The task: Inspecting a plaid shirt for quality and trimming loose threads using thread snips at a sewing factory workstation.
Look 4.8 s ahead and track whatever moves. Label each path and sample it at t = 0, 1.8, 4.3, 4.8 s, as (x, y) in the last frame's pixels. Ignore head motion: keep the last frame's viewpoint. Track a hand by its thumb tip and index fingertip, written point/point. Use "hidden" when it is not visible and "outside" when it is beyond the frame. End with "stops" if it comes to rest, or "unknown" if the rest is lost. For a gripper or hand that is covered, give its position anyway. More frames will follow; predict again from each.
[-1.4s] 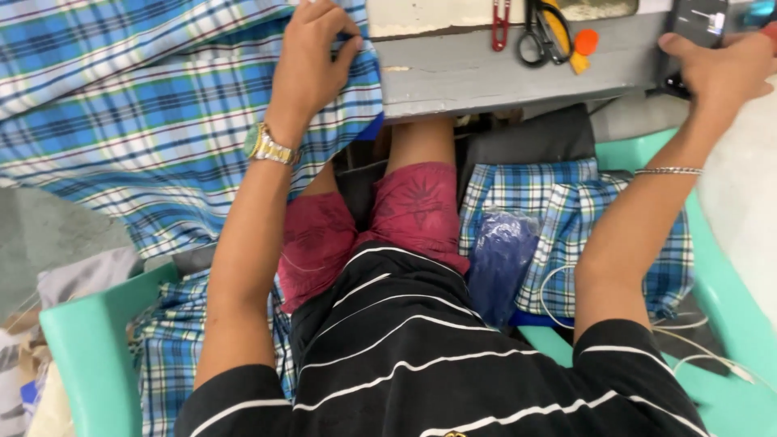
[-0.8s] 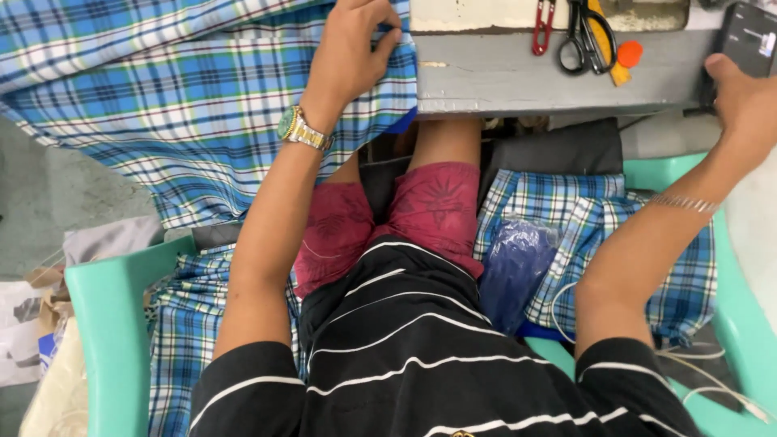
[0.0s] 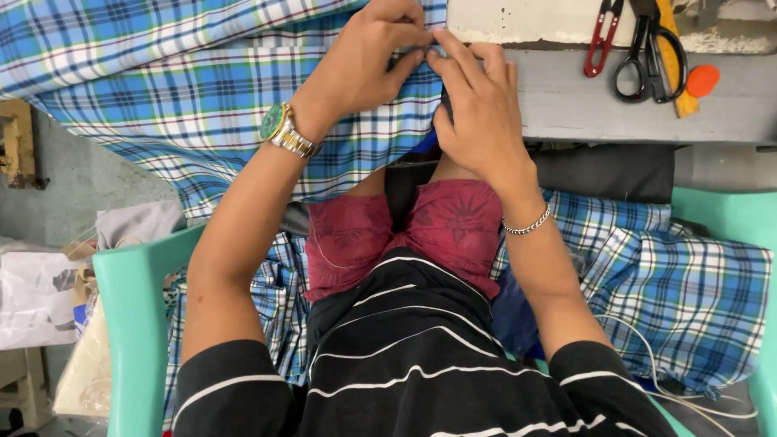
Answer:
blue plaid shirt: (231, 85) (272, 87) (241, 102) (217, 95)
left hand: (424, 46)/(428, 45) (220, 3)/(202, 8) unknown
right hand: (447, 98)/(431, 59) (457, 62)/(434, 70) (457, 60)/(429, 43) (430, 69)/(425, 51)

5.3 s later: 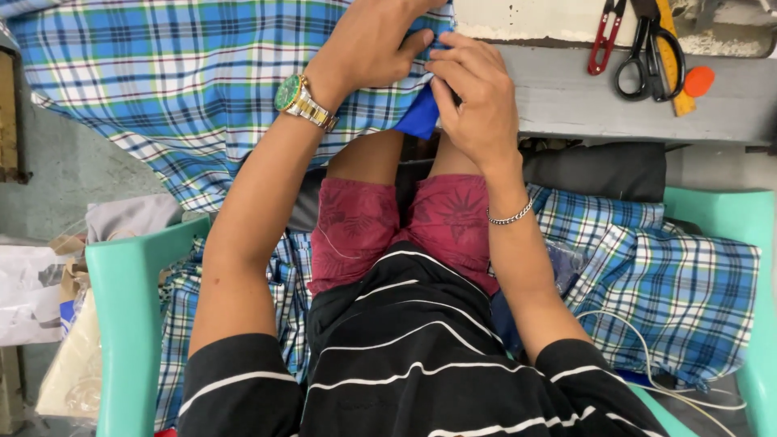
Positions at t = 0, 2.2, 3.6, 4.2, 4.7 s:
blue plaid shirt: (225, 79) (195, 71) (153, 97) (127, 108) (130, 90)
red thread snips: (605, 36) (605, 36) (604, 33) (400, 71) (375, 47)
left hand: (426, 30)/(442, 5) outside (303, 32)/(284, 25) (308, 24)/(324, 29) (315, 38)/(326, 28)
right hand: (435, 70)/(426, 69) outside (608, 42)/(630, 62) (424, 73)/(412, 90) (387, 50)/(390, 82)

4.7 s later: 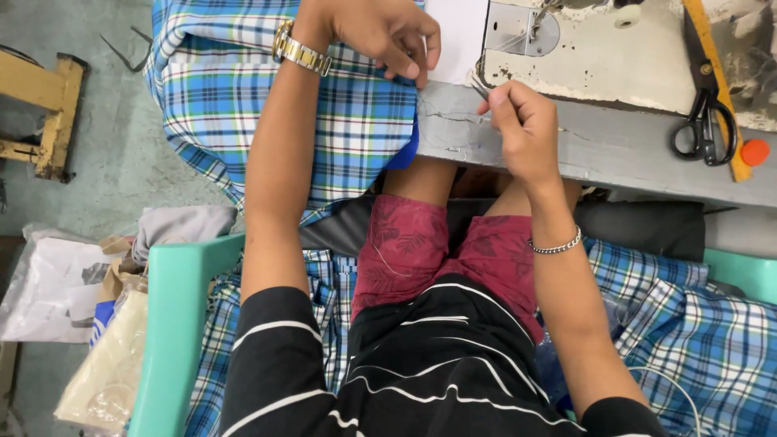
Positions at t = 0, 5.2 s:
red thread snips: (484, 87) (430, 105)
right hand: (495, 91)/(485, 119) (420, 96)/(435, 119)

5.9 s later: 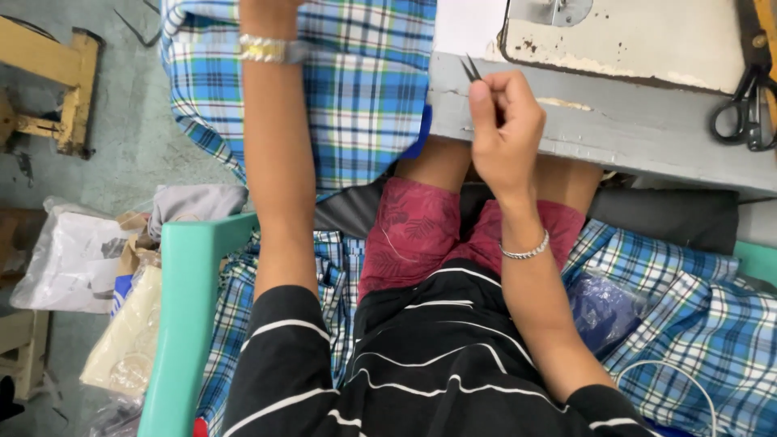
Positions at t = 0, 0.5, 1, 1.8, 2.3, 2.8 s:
red thread snips: (478, 80) (598, 139) (684, 67) (437, 94) (523, 62) (540, 38)
right hand: (480, 82)/(481, 100) (584, 128)/(567, 151) (673, 63)/(636, 89) (425, 96)/(431, 86) (485, 58)/(486, 71) (501, 33)/(499, 47)

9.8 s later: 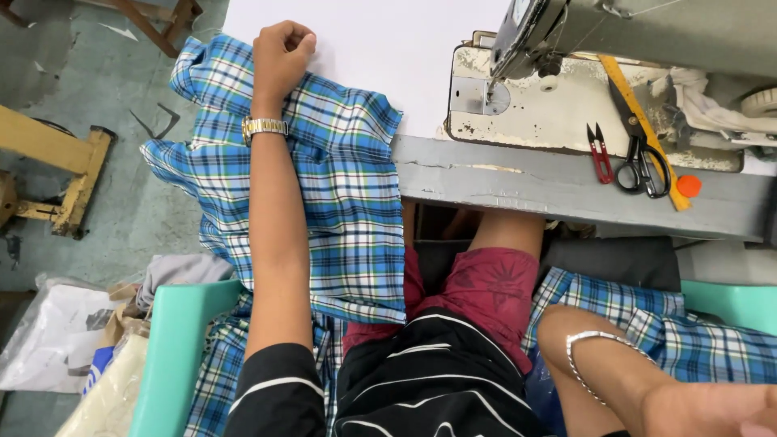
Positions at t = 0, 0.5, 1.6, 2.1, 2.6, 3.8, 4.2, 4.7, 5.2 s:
blue plaid shirt: (316, 182) (316, 182) (321, 198) (185, 230) (308, 271) (364, 348) (376, 356) (333, 334) (366, 310)
left hand: (310, 37)/(315, 43) (318, 34)/(320, 44) (340, 103)/(324, 111) unknown

